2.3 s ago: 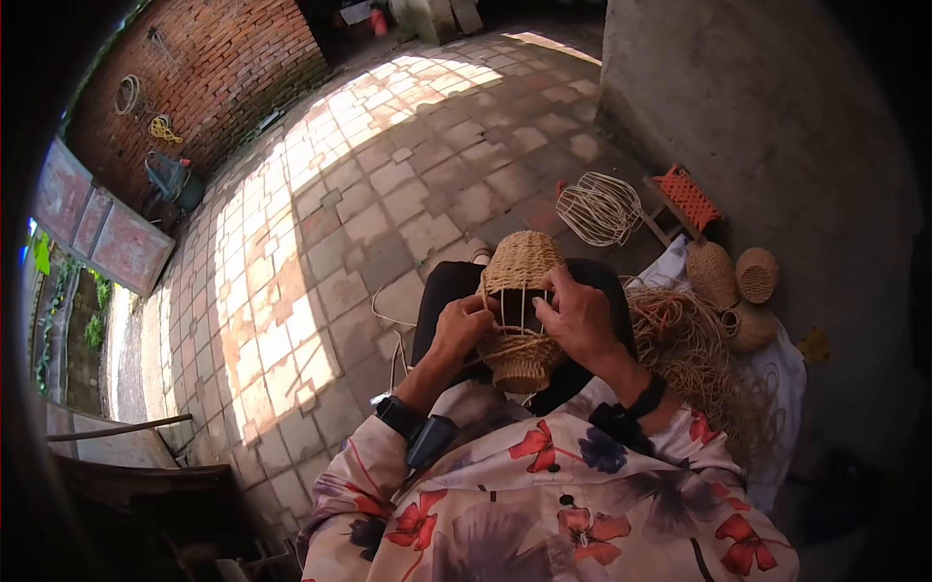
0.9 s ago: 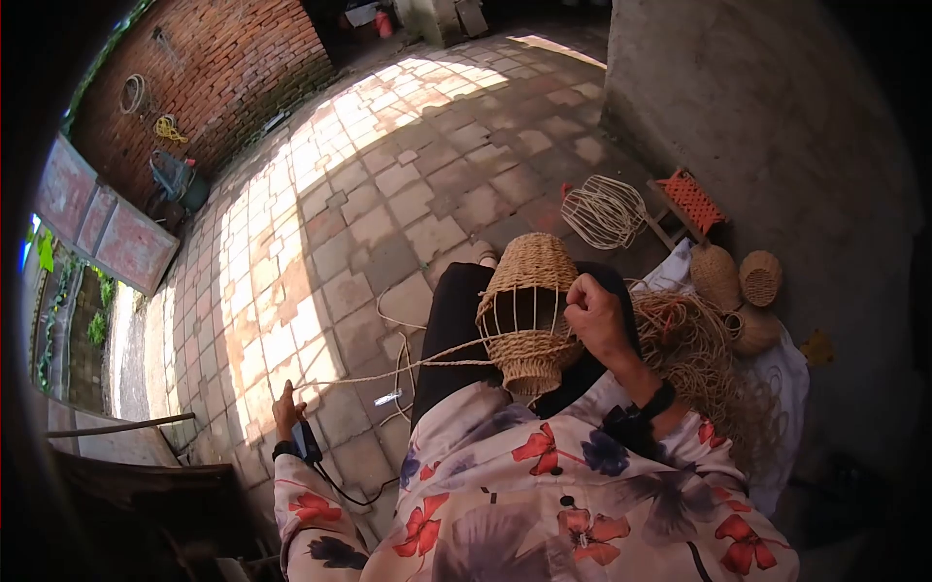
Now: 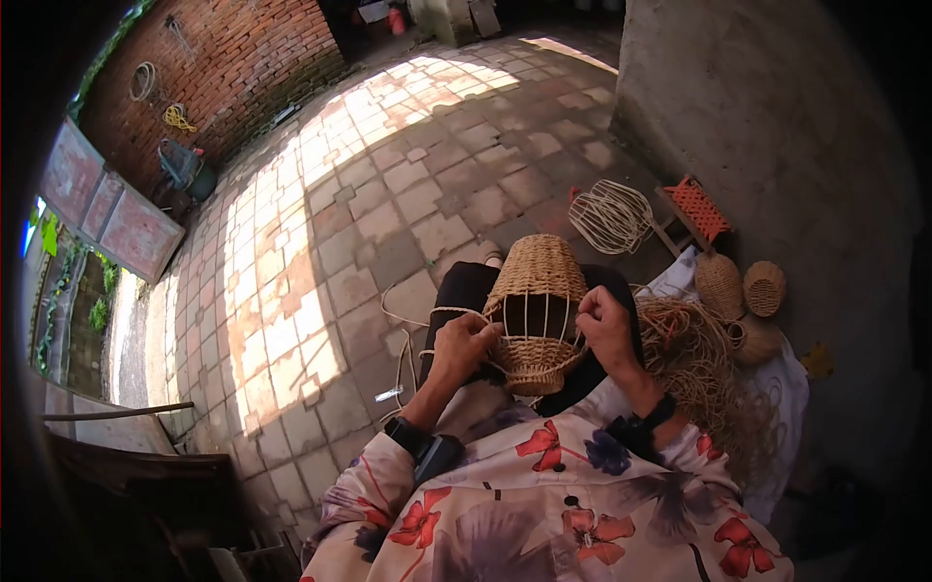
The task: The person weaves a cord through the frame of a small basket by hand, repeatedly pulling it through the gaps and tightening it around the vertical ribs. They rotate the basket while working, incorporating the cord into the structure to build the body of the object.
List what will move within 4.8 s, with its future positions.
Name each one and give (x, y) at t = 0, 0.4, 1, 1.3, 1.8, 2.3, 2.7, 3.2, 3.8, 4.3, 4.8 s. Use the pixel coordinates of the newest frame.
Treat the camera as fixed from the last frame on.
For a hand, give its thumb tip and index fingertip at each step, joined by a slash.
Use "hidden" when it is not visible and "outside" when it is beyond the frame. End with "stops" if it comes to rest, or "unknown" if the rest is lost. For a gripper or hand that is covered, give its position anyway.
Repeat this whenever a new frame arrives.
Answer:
tan weaving cord: (454, 311) (466, 265) (398, 354) (434, 352) (475, 331) (457, 307) (460, 288) (484, 312) (432, 323) (502, 296) (450, 312)
left hand: (497, 327)/(488, 336) (510, 305)/(504, 285) (310, 369)/(317, 376) (323, 341)/(317, 341) (464, 306)/(470, 307) (477, 306)/(485, 313) (513, 318)/(507, 304) (485, 314)/(494, 299) (366, 315)/(374, 314) (507, 313)/(504, 310) (410, 320)/(415, 309)
right hand: (581, 315)/(585, 313) (588, 321)/(593, 317) (592, 322)/(597, 317) (549, 284)/(556, 272) (554, 300)/(555, 292) (560, 306)/(562, 297) (564, 308)/(570, 302) (577, 305)/(581, 300) (565, 303)/(572, 295) (568, 305)/(574, 299) (587, 304)/(592, 301)

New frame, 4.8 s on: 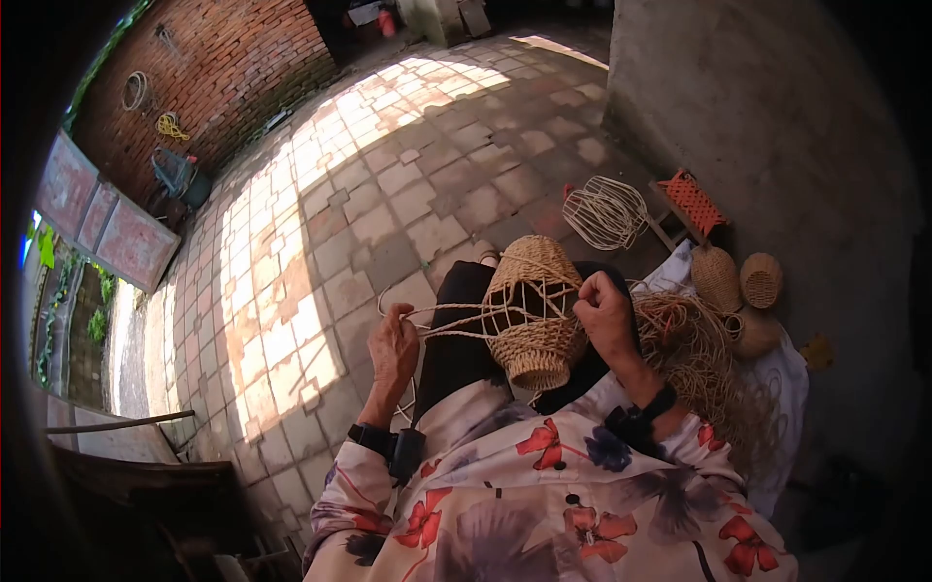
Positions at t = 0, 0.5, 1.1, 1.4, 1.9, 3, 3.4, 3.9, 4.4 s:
partly woven vase-shaped basket: (534, 311) (532, 314) (528, 312) (530, 314) (534, 314) (560, 230) (563, 226) (555, 283) (517, 310)
tan weaving cord: (444, 313) (425, 369) (456, 339) (452, 305) (474, 314) (530, 139) (456, 151) (457, 284) (458, 351)
left hand: (405, 322)/(409, 311) (353, 395)/(339, 384) (490, 350)/(484, 348) (472, 305)/(482, 307) (507, 322)/(493, 298) (545, 191)/(535, 158) (375, 129)/(376, 113) (341, 279)/(328, 262) (450, 340)/(451, 339)
right hand: (582, 301)/(586, 298) (583, 292)/(594, 285) (546, 295)/(547, 286) (556, 305)/(557, 296) (563, 314)/(568, 305) (620, 200)/(625, 198) (622, 203)/(626, 199) (605, 285)/(609, 283) (539, 332)/(541, 326)

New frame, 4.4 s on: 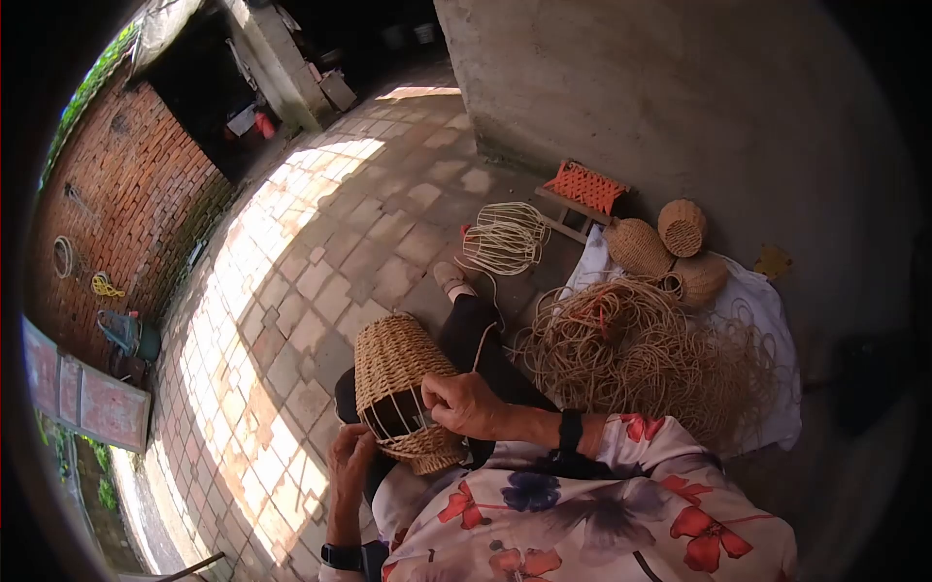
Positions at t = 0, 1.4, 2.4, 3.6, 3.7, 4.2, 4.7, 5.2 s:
partly woven vase-shaped basket: (408, 393) (425, 385) (420, 390) (426, 387) (426, 386) (407, 399) (420, 392) (421, 390)
tan weaving cord: (382, 441) (365, 406) (379, 392) (384, 410) (372, 415) (369, 433) (351, 383) (350, 359)
left hand: (369, 435)/(373, 433) (405, 406)/(405, 410) (393, 399)/(383, 381) (377, 422)/(371, 414) (356, 427)/(355, 424) (358, 437)/(373, 437) (384, 388)/(390, 391) (404, 401)/(389, 393)
right hand: (437, 403)/(435, 399) (472, 373)/(473, 370) (433, 372)/(432, 361) (465, 370)/(467, 364) (466, 369)/(468, 363) (394, 378)/(385, 362) (433, 381)/(428, 374) (444, 371)/(444, 365)

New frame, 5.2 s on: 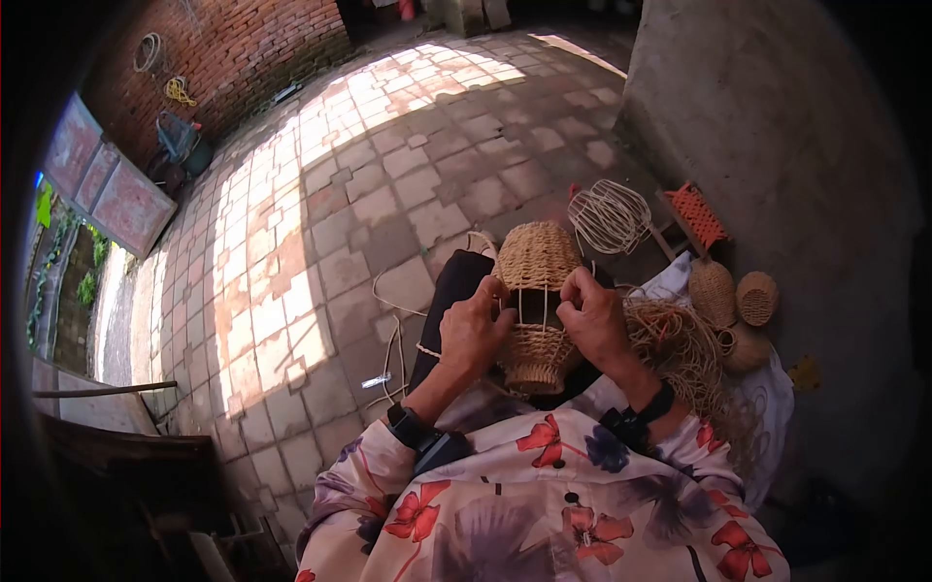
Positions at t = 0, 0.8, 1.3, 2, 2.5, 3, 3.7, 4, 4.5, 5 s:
tan weaving cord: (478, 240) (448, 323) (438, 311) (463, 301) (467, 270) (486, 260) (491, 281) (496, 283) (462, 307) (415, 339)
left hand: (512, 308)/(500, 293) (370, 311)/(355, 301) (499, 329)/(490, 321) (490, 316)/(493, 314) (515, 310)/(517, 300) (504, 312)/(498, 286) (483, 298)/(489, 305) (503, 303)/(504, 291) (432, 316)/(423, 300) (291, 391)/(278, 401)
right hand: (568, 299)/(572, 293) (584, 290)/(588, 282) (565, 286)/(584, 273) (574, 303)/(590, 293) (575, 306)/(591, 296) (576, 301)/(591, 293) (540, 290)/(549, 274) (540, 289)/(544, 276) (576, 298)/(584, 288) (570, 288)/(581, 278)

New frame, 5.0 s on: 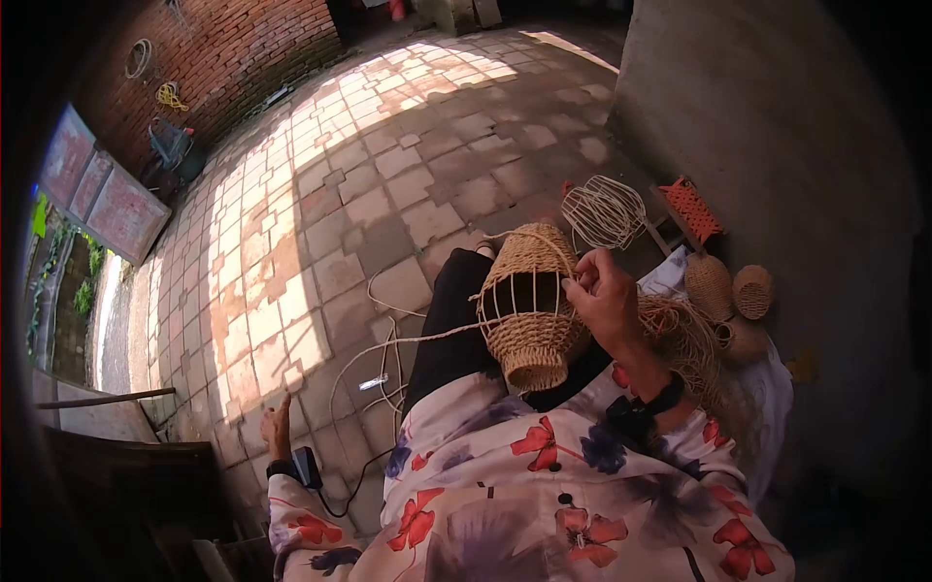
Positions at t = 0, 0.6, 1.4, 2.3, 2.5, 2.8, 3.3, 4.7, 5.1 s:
tan weaving cord: (411, 339) (453, 304) (439, 314) (468, 304) (421, 329) (404, 320) (449, 303) (440, 311) (448, 298)
left hand: (288, 395)/(276, 405) (506, 314)/(499, 322) (430, 320)/(429, 331) (452, 312)/(444, 294) (361, 337)/(354, 330) (301, 358)/(300, 373) (479, 302)/(482, 320) (437, 345)/(450, 353) (493, 309)/(490, 327)
right hand: (565, 284)/(577, 274) (553, 297)/(554, 286) (575, 291)/(582, 284) (589, 306)/(593, 301) (589, 306)/(592, 300) (595, 291)/(603, 283) (554, 291)/(557, 278) (588, 299)/(593, 293) (587, 305)/(593, 300)

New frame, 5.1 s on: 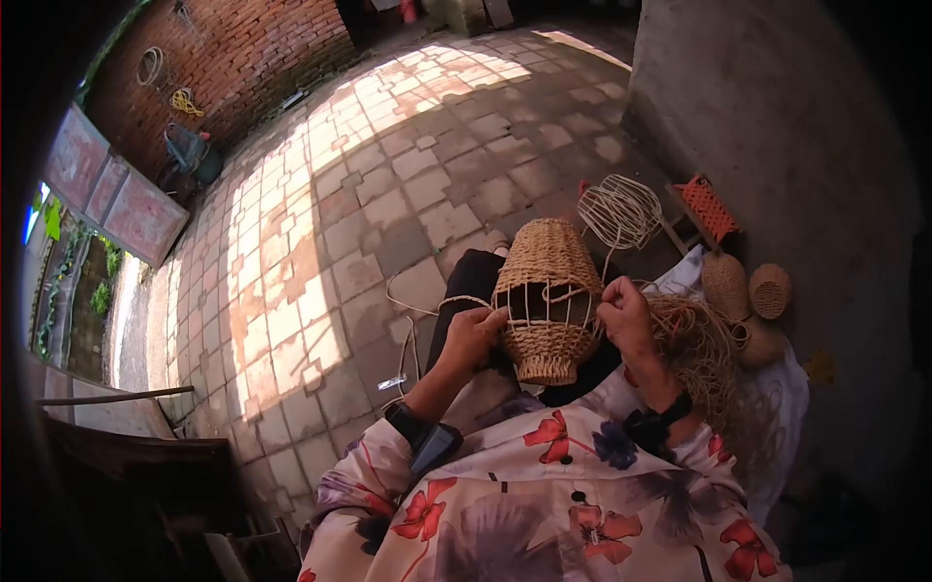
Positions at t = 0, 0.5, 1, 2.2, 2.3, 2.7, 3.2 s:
tan weaving cord: (463, 300) (454, 273) (454, 274) (446, 308) (451, 300) (454, 300) (448, 273)
left hand: (506, 310)/(505, 328) (519, 313)/(508, 324) (521, 314)/(508, 319) (422, 361)/(434, 366) (469, 347)/(484, 359) (509, 310)/(510, 324) (514, 316)/(506, 315)
right hand: (600, 306)/(606, 301) (621, 306)/(630, 304) (573, 292)/(578, 282) (593, 299)/(598, 295) (594, 301)/(597, 296) (600, 302)/(603, 296) (604, 312)/(609, 303)

